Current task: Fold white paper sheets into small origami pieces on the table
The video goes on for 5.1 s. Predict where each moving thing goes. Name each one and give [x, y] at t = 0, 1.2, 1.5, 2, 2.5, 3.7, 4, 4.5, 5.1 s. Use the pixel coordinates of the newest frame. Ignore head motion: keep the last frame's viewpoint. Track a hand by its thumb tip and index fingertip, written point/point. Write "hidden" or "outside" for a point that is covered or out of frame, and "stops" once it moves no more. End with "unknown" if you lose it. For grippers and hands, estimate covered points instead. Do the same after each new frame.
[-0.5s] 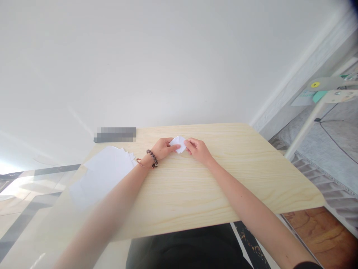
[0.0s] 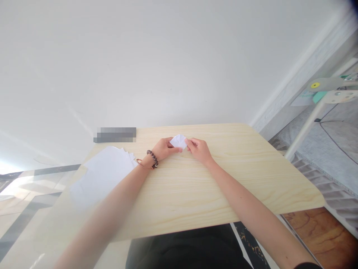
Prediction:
small folded white origami paper: [178, 142] [179, 145] [182, 146] [181, 148] [181, 148] [181, 151] [180, 149] [178, 152] [179, 149]
right hand: [187, 141]/[190, 150] [187, 148]/[183, 147] [187, 146]/[184, 148] [185, 146]/[184, 146] [185, 146]/[184, 145] [185, 146]/[184, 146] [184, 146]/[183, 148] [184, 147]/[183, 153] [185, 145]/[188, 154]

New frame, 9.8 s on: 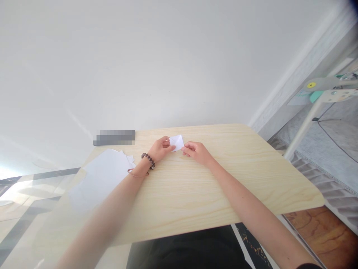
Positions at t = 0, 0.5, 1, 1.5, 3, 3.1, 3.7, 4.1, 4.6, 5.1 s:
small folded white origami paper: [177, 143] [180, 142] [181, 146] [180, 147] [182, 149] stops
left hand: [176, 148]/[174, 144] [175, 145]/[176, 145] [176, 146]/[179, 145] [176, 149]/[178, 149] stops

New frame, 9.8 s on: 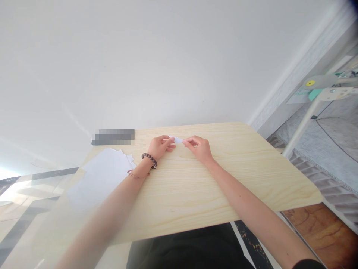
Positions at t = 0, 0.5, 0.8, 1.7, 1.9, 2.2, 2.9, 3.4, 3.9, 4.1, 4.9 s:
small folded white origami paper: [177, 140] [176, 142] [177, 143] [179, 147] [179, 149] [179, 146] [177, 145] [177, 148] [176, 145] [176, 145] [177, 148]
left hand: [175, 140]/[175, 140] [176, 141]/[177, 142] [178, 144]/[180, 141] [178, 147]/[179, 142] [177, 147]/[173, 153] [178, 146]/[172, 153] [175, 142]/[177, 144] [178, 144]/[177, 146] [180, 149]/[178, 150] [180, 148]/[178, 152] [180, 147]/[178, 148]
right hand: [185, 143]/[184, 143] [181, 148]/[179, 146] stops

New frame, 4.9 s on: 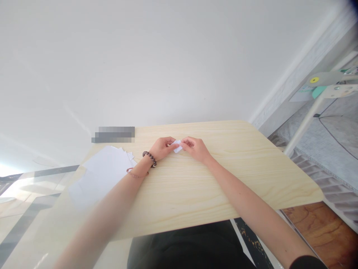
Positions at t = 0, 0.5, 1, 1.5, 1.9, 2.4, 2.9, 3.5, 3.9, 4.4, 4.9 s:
left hand: [180, 145]/[178, 146] [180, 150]/[178, 149] [179, 148]/[177, 149] [177, 141]/[178, 145] [177, 140]/[179, 142] [176, 140]/[178, 140] [177, 142]/[178, 143] [172, 140]/[174, 134] [178, 146]/[179, 141] [178, 144]/[173, 145] [178, 143]/[174, 143]
right hand: [183, 145]/[181, 145] [182, 144]/[181, 145] [182, 147]/[180, 147] [184, 144]/[182, 147] [184, 144]/[183, 146] [184, 144]/[182, 145] [184, 142]/[183, 145] [190, 136]/[189, 138] [189, 137]/[187, 139] [190, 137]/[187, 135] [184, 143]/[183, 142]

